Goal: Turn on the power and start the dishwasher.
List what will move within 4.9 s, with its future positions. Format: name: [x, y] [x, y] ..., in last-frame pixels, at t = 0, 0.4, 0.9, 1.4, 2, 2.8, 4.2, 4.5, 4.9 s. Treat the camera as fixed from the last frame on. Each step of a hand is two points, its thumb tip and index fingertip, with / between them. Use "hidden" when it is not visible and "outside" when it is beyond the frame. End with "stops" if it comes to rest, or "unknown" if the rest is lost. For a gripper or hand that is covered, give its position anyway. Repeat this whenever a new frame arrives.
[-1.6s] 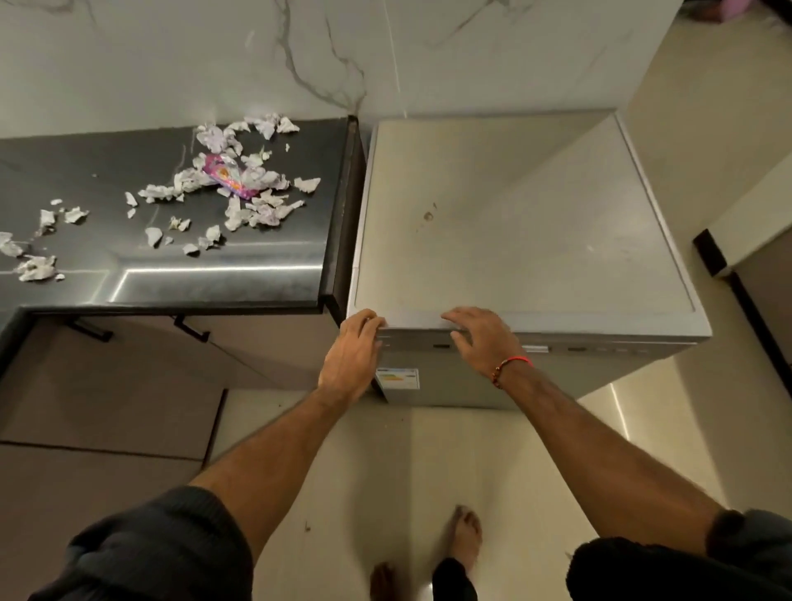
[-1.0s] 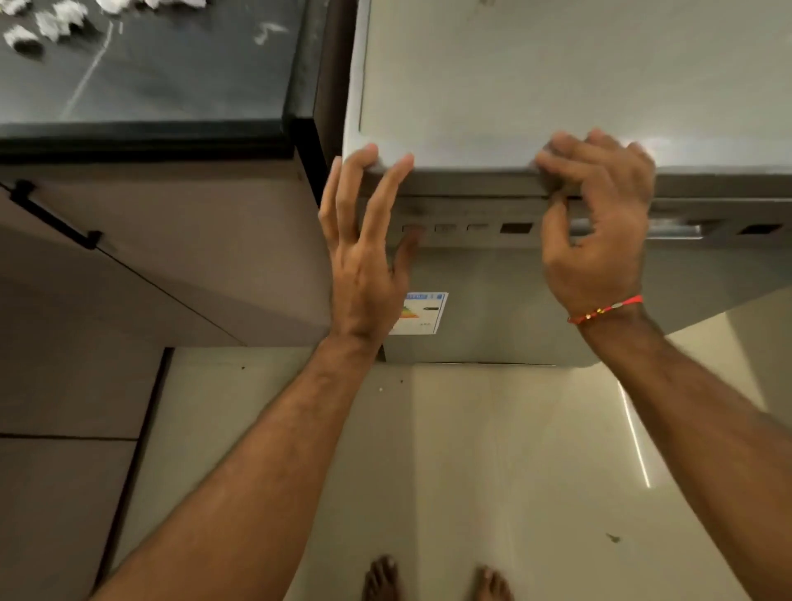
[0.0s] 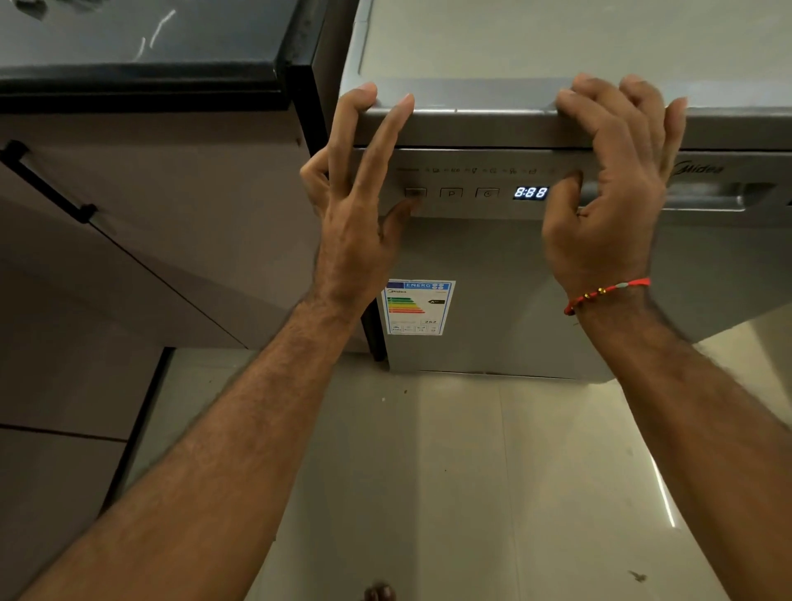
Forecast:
left hand: [414, 200]/[393, 117] [418, 195]/[394, 113] [400, 206]/[389, 111] [393, 209]/[388, 112] [392, 217]/[390, 111] [736, 349]/[760, 229] [669, 326]/[682, 221] [487, 258]/[472, 131] [414, 229]/[443, 100]
right hand: [584, 181]/[575, 97] [589, 207]/[570, 122] [462, 303]/[463, 197] [451, 309]/[463, 200] [445, 311]/[462, 196] outside [786, 291]/[763, 250] [715, 198]/[701, 119] [587, 193]/[619, 88]

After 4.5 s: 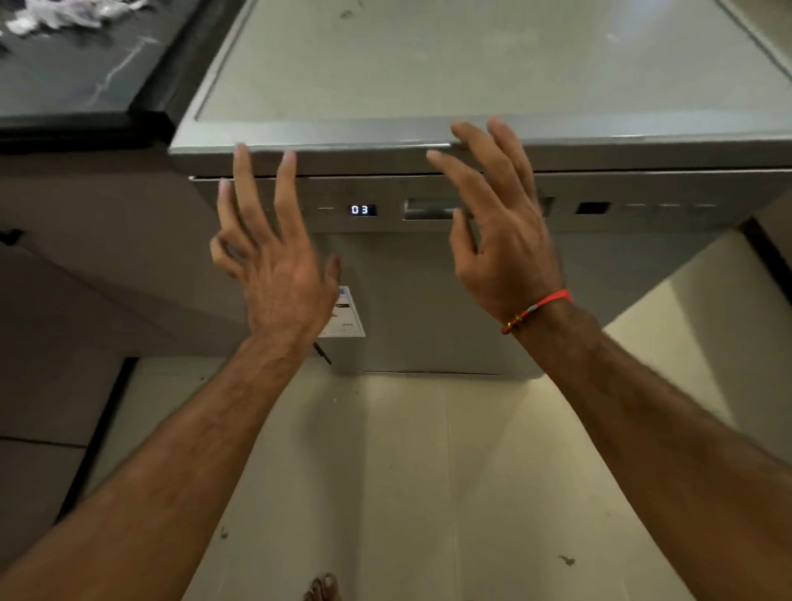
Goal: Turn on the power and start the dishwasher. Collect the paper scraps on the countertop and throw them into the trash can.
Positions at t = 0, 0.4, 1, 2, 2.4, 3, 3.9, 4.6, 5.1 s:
crumpled white paper scraps: [68, 12] [68, 12] [68, 12] [68, 12] [68, 12] [68, 12] outside outside outside
left hand: [335, 266]/[282, 164] [271, 242]/[261, 139] [312, 232]/[263, 140] [169, 178]/[233, 126] outside outside outside outside outside
right hand: [477, 212]/[447, 151] [406, 209]/[401, 125] [418, 196]/[403, 120] [394, 139]/[380, 136] [34, 12]/outside outside outside outside outside

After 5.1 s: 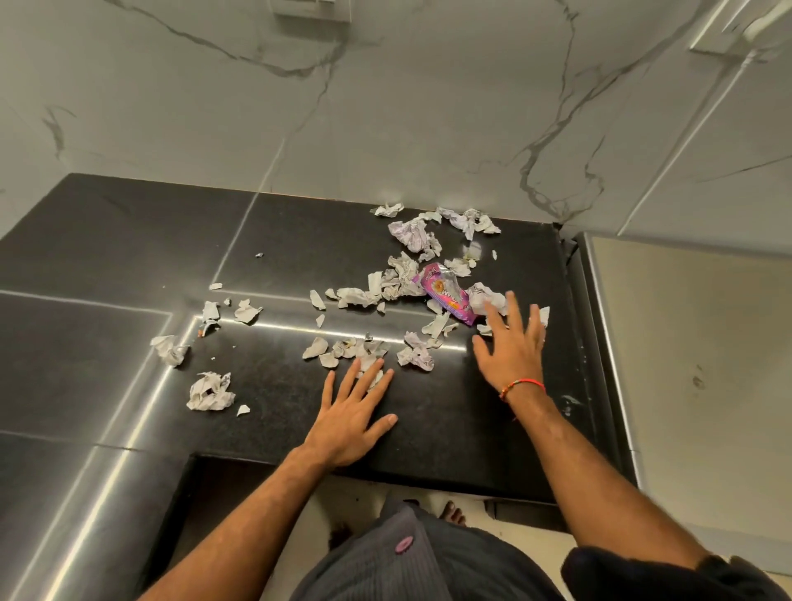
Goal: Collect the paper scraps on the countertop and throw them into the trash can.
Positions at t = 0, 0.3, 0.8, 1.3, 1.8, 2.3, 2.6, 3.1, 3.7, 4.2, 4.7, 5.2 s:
pink snack wrapper: [447, 292] [429, 284] [428, 280] [428, 280] [428, 280] [363, 292] [361, 298] [326, 290] stops
crumpled white paper scraps: [402, 295] [403, 292] [406, 295] [396, 290] [378, 293] [332, 313] [330, 314] [318, 317] [319, 310] [327, 300] [345, 317] [368, 322]
left hand: [394, 413]/[389, 366] [408, 397]/[396, 359] [401, 390]/[383, 348] [388, 380]/[378, 340] [374, 372]/[378, 340] [406, 340]/[411, 304] [410, 354]/[411, 318] [386, 354]/[382, 329] [387, 323]/[373, 320] [390, 256]/[399, 234] [401, 269]/[393, 258] [421, 242]/[405, 219]
right hand: [477, 339]/[489, 304] [449, 361]/[455, 327] [485, 364]/[506, 328] [424, 356]/[417, 328] [451, 316]/[447, 294] [420, 341]/[404, 318] [512, 317]/[527, 294] [409, 318]/[402, 288] [415, 287]/[408, 268] [405, 280]/[388, 256] [433, 243]/[440, 216] [442, 246]/[450, 225]

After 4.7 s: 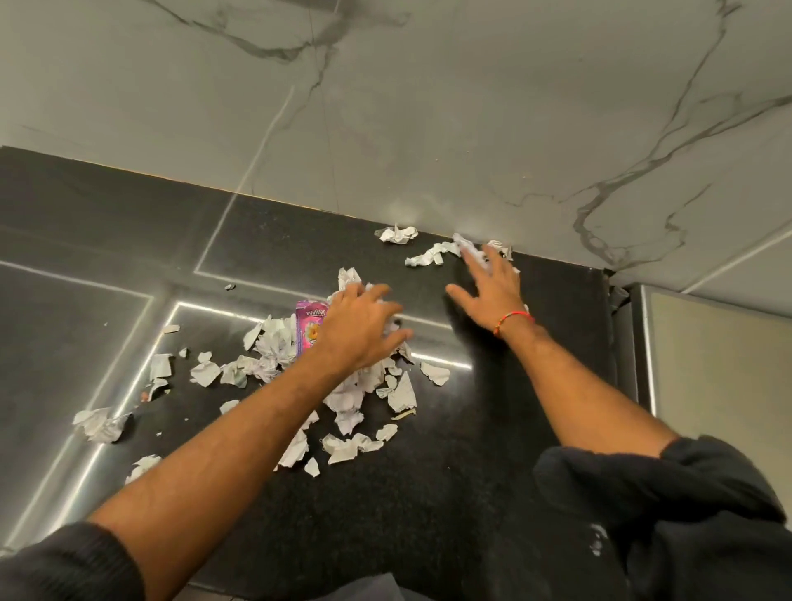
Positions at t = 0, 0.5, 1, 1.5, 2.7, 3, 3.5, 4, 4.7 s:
pink snack wrapper: [311, 326] [311, 326] [217, 429] [217, 452] [94, 477] [46, 480] outside stops
crumpled white paper scraps: [334, 366] [362, 369] [252, 378] [241, 386] [184, 405] [161, 404] [137, 401] [133, 398] [55, 437]
left hand: [407, 331]/[398, 309] [436, 288]/[419, 250] [334, 370]/[337, 333] [416, 418]/[420, 373] [209, 494]/[209, 444] [158, 505]/[167, 441] [144, 513]/[160, 468] [212, 473]/[193, 415] [149, 510]/[141, 458]
right hand: [451, 289]/[464, 251] [463, 299]/[476, 268] [384, 308]/[395, 292] [471, 324]/[486, 295] [242, 483]/[241, 417] [282, 465]/[277, 413] [184, 518]/[163, 484] [233, 409]/[261, 335] [198, 395]/[199, 363]

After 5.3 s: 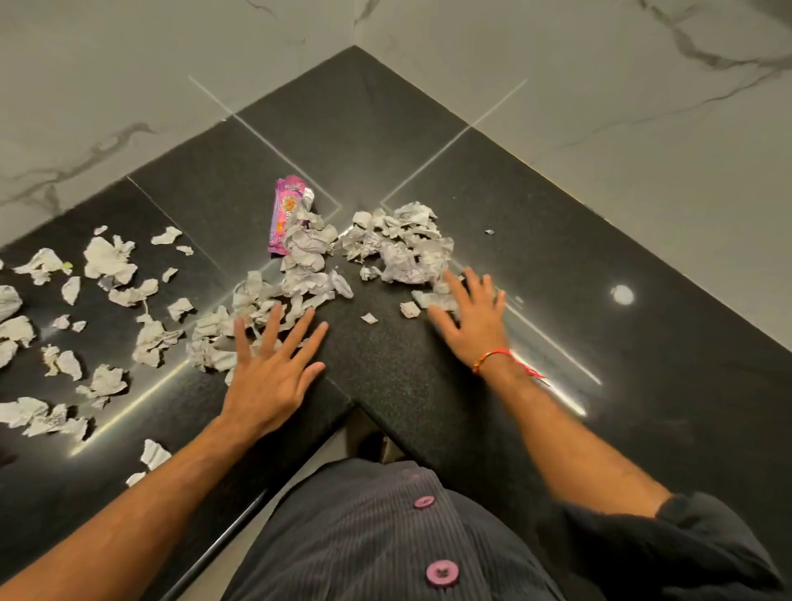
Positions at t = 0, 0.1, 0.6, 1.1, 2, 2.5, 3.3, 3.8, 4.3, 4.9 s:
pink snack wrapper: [288, 213] [288, 213] [288, 213] [288, 213] [288, 213] [288, 213] [288, 213] [255, 211] [182, 304] [200, 300]
crumpled white paper scraps: [328, 270] [318, 275] [270, 304] [212, 331] [203, 319] [171, 310] [134, 318] [100, 345] [55, 362] [74, 374]
left hand: [316, 364]/[315, 323] [297, 364]/[299, 328] [232, 433]/[222, 402] [170, 506]/[168, 493] [194, 415]/[118, 374] [240, 370]/[216, 330] [212, 372]/[204, 337] [277, 347]/[262, 307] [182, 402]/[179, 363] [168, 458]/[61, 465]
right hand: [426, 312]/[441, 275] [381, 328]/[388, 287] [350, 349]/[359, 308] [233, 454]/[230, 438] [280, 356]/[296, 273] [275, 293]/[256, 271] [230, 329]/[235, 297] [258, 231]/[260, 205] [182, 319]/[183, 285] [241, 382]/[209, 348]

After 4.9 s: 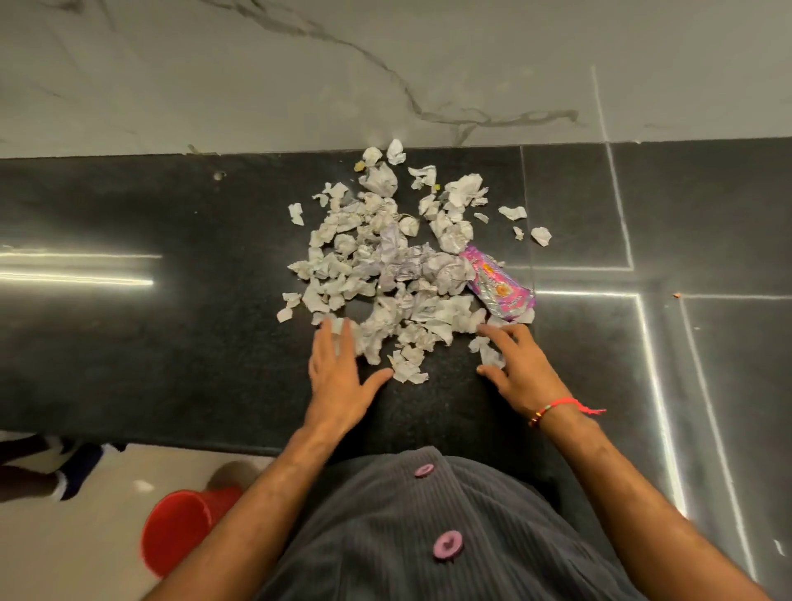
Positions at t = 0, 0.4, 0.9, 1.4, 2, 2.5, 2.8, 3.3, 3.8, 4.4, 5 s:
pink snack wrapper: [499, 286] [499, 286] [499, 286] [499, 286] [499, 286] [487, 278] [474, 268] [484, 296] stops
crumpled white paper scraps: [396, 270] [391, 272] [383, 267] [361, 266] [354, 265] [373, 265] [386, 270] [397, 275] [398, 271] [398, 284] [381, 302]
left hand: [393, 372]/[345, 317] [362, 387]/[322, 337] [281, 341]/[260, 309] [288, 309]/[278, 279] [299, 279]/[294, 250] [298, 251]/[296, 228] [335, 230]/[323, 213] [358, 206]/[351, 198] [371, 159]/[362, 155] [415, 201]/[410, 198] [343, 295]/[313, 242]
right hand: [477, 371]/[478, 324] [403, 398]/[396, 386] [365, 389]/[353, 365] [346, 354]/[342, 340] [354, 335]/[364, 307] [457, 301]/[502, 274] [450, 302]/[477, 274] [515, 239]/[528, 239] [468, 177]/[473, 185] [412, 218]/[416, 198] [435, 290]/[476, 216]

